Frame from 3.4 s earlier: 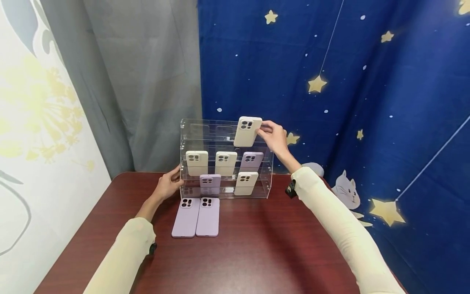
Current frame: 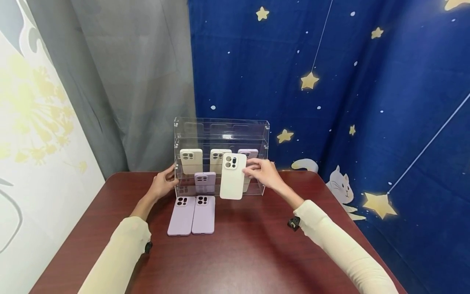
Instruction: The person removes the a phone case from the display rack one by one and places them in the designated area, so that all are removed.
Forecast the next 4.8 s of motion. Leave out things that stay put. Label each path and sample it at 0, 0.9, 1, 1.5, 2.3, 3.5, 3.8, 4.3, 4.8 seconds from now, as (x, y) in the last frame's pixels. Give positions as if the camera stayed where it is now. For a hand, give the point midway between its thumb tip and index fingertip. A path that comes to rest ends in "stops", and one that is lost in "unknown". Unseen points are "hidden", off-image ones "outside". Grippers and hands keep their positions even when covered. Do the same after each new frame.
cream phone case: (233, 176) (228, 191) (227, 195) (226, 203) (227, 208) (226, 212) stops
right hand: (239, 168) (234, 183) (233, 185) (231, 194) (233, 195) (230, 201) stops

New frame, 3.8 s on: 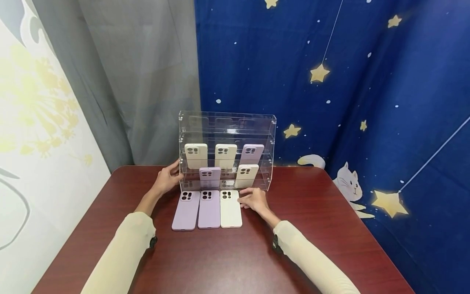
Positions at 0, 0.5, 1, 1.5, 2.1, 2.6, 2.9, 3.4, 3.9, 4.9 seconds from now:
right hand: (234, 197) (234, 197) (235, 195) (232, 188) (221, 174) (215, 165) (212, 160) (207, 156) (203, 153) (198, 151)

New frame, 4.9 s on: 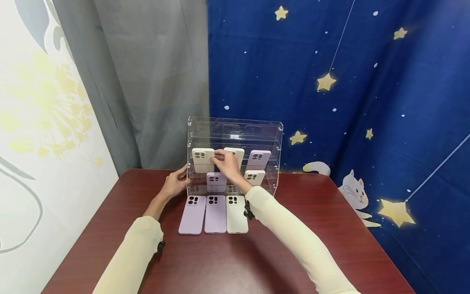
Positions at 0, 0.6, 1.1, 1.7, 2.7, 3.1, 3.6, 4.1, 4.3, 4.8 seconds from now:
cream phone case: (203, 160) (203, 156) (205, 151) (211, 151) (233, 159) (241, 166) (250, 174) (254, 185) (256, 189) (260, 197)
right hand: (206, 155) (206, 151) (209, 147) (216, 147) (238, 153) (248, 158) (257, 167) (260, 175) (262, 180) (264, 188)

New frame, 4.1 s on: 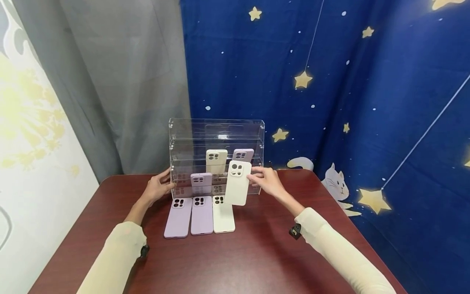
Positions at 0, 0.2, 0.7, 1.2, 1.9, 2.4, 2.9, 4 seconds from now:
cream phone case: (238, 183) (240, 187) (244, 195) (246, 203) (244, 208) stops
right hand: (244, 173) (246, 178) (248, 186) (250, 192) (246, 196) (245, 199) (245, 200) (243, 181)

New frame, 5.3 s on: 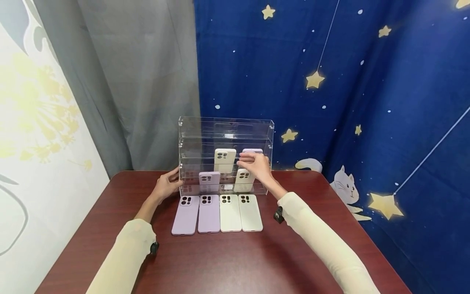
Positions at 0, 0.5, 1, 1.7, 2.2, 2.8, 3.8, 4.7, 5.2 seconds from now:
cream phone case: (225, 160) (225, 160) (225, 160) (222, 158) (220, 152) (216, 153) (201, 185) (189, 222) (186, 241)
right hand: (234, 160) (231, 158) (228, 155) (226, 152) (225, 149) (222, 148) (208, 171) (194, 203) (189, 220)

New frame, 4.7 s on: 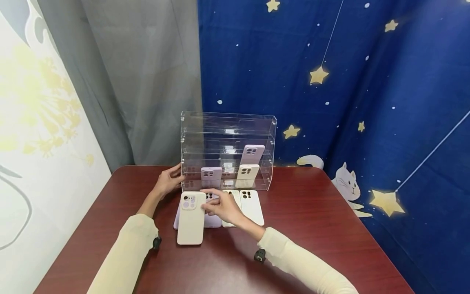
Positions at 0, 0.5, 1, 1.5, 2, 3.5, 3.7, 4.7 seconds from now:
cream phone case: (191, 217) (188, 236) (183, 252) (182, 257) (180, 259) (192, 259) (189, 260) (184, 259)
right hand: (197, 199) (191, 215) (187, 230) (186, 235) (187, 238) (193, 235) (192, 235) (194, 228)

